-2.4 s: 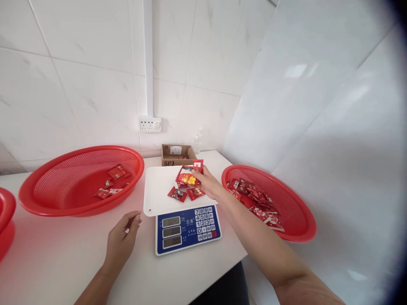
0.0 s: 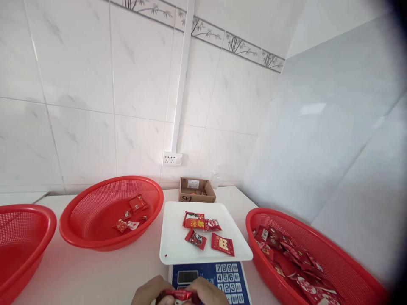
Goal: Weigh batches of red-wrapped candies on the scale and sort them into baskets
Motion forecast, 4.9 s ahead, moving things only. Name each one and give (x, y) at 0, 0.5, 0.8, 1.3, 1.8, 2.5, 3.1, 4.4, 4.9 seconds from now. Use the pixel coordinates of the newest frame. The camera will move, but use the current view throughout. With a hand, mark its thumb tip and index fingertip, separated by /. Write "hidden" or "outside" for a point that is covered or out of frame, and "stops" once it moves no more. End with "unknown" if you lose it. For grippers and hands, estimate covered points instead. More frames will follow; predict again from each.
red basket full of candies: (312, 263) (312, 263) (312, 263) (312, 263) (312, 263) (312, 263) (312, 263) (313, 273) (317, 274)
red and white candy packet: hidden hidden hidden outside (239, 257) hidden hidden hidden hidden
red candy packet with pale character: (223, 244) (223, 244) (223, 244) (223, 244) (223, 244) (221, 247) (210, 242) (214, 240) (214, 240)

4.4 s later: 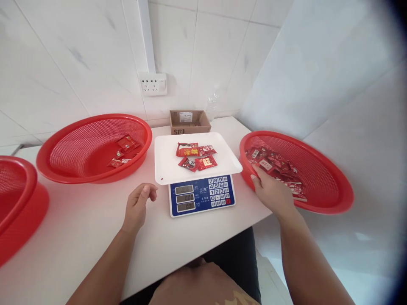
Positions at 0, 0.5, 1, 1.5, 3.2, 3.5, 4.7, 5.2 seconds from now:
left hand: (147, 186)/(156, 191) (153, 187)/(159, 193) (165, 191)/(165, 192) (171, 197)/(172, 199) (160, 197)/(158, 194) (160, 196)/(158, 194) (157, 194)/(159, 196) (153, 191)/(154, 192)
right hand: (254, 175)/(254, 166) (254, 175)/(254, 166) (255, 177)/(252, 167) (225, 170)/(220, 157) unknown

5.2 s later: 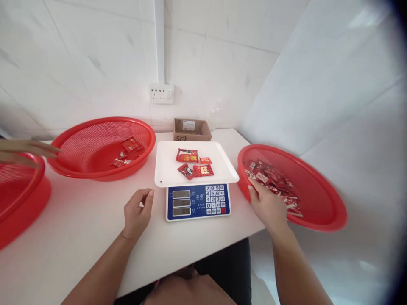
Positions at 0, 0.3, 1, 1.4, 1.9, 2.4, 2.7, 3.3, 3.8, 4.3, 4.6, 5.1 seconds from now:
red plastic basket: (15, 188) (15, 188) outside (60, 155) (92, 148) (86, 152) stops
red basket full of candies: (292, 187) (295, 190) (291, 188) (291, 187) (298, 190) (299, 191) (300, 191) (299, 190) (300, 191) (298, 191) (297, 189) (288, 184)
red candy packet with pale character: (203, 171) (203, 171) (203, 171) (203, 171) (203, 171) (203, 171) (203, 171) (210, 171) (165, 166) (111, 161) stops
red and black candy packet: (187, 171) (187, 171) (187, 171) (187, 171) (187, 171) (188, 169) (173, 158) (121, 152) stops
large red and yellow candy packet: (187, 156) (187, 156) (187, 156) (187, 156) (187, 156) (187, 156) (187, 156) (187, 156) (187, 156) (193, 154) (154, 139) (118, 171)
left hand: (151, 192)/(152, 193) (110, 159)/(94, 148) (73, 181)/(57, 163) (118, 170)/(120, 162) (139, 163)/(140, 156) (194, 177)/(191, 168) (174, 159)/(172, 158) (201, 176)/(214, 173) (159, 145)/(168, 137) (192, 162)/(196, 155) (150, 145)/(156, 137) (150, 192)/(153, 184)
right hand: (252, 187)/(249, 179) (252, 187)/(248, 180) (252, 188)/(247, 180) (252, 188)/(247, 180) (252, 188)/(247, 179) (252, 188)/(247, 179) (252, 188)/(247, 178) (252, 188)/(247, 178) (252, 188)/(247, 179) (252, 189)/(247, 179) (250, 189)/(247, 177) (210, 163)/(204, 154)

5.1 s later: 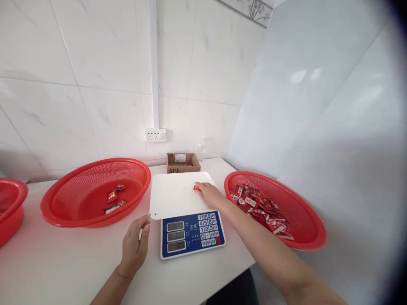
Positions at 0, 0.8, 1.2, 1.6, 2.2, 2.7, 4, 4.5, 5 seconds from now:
red candy packet: hidden hidden hidden hidden (248, 191) (233, 181) (175, 199) stops
red KitKat packet: hidden hidden hidden hidden (246, 187) (227, 174) (185, 197) stops
right hand: (201, 192)/(196, 184) (217, 174)/(216, 166) unknown

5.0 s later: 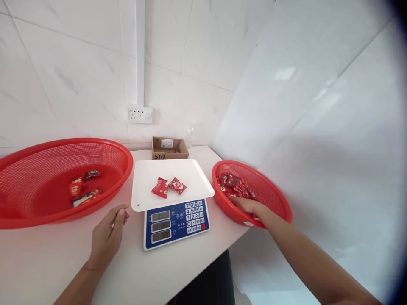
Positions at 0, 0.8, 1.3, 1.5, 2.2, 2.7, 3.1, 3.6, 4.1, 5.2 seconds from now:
red candy packet: (160, 188) (160, 188) (160, 188) (160, 188) (159, 189) (184, 177) (181, 175) (176, 174) (173, 176) (173, 176)
red candy packet with white print: hidden (238, 194) (191, 182) (176, 193) stops
red candy packet with yellow print: hidden (235, 181) (194, 169) (187, 167) (159, 180) stops
right hand: (228, 201)/(227, 204) (232, 189)/(230, 188) (191, 173)/(191, 169) (187, 169)/(183, 166) (163, 192)/(152, 188) (182, 177)/(179, 172) (179, 177)/(177, 173) (173, 174)/(171, 171) (173, 176)/(171, 166) (208, 174)/(203, 170)

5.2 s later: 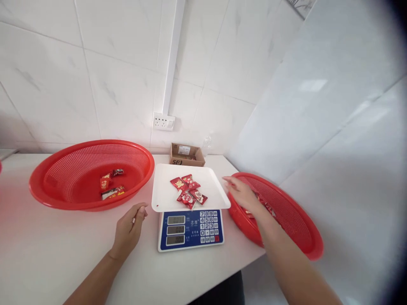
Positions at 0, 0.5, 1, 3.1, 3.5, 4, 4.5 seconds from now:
red plastic basket: outside outside outside outside (97, 168) (110, 164) (114, 165)
left hand: (143, 208)/(147, 207) (142, 207)/(146, 205) (142, 206)/(146, 205) (61, 177)/(65, 171) (120, 188)/(121, 183) (119, 187)/(124, 178) (136, 192)/(137, 178)
right hand: (226, 183)/(220, 179) (257, 232)/(247, 225) (256, 219)/(250, 217) (239, 213)/(235, 202) stops

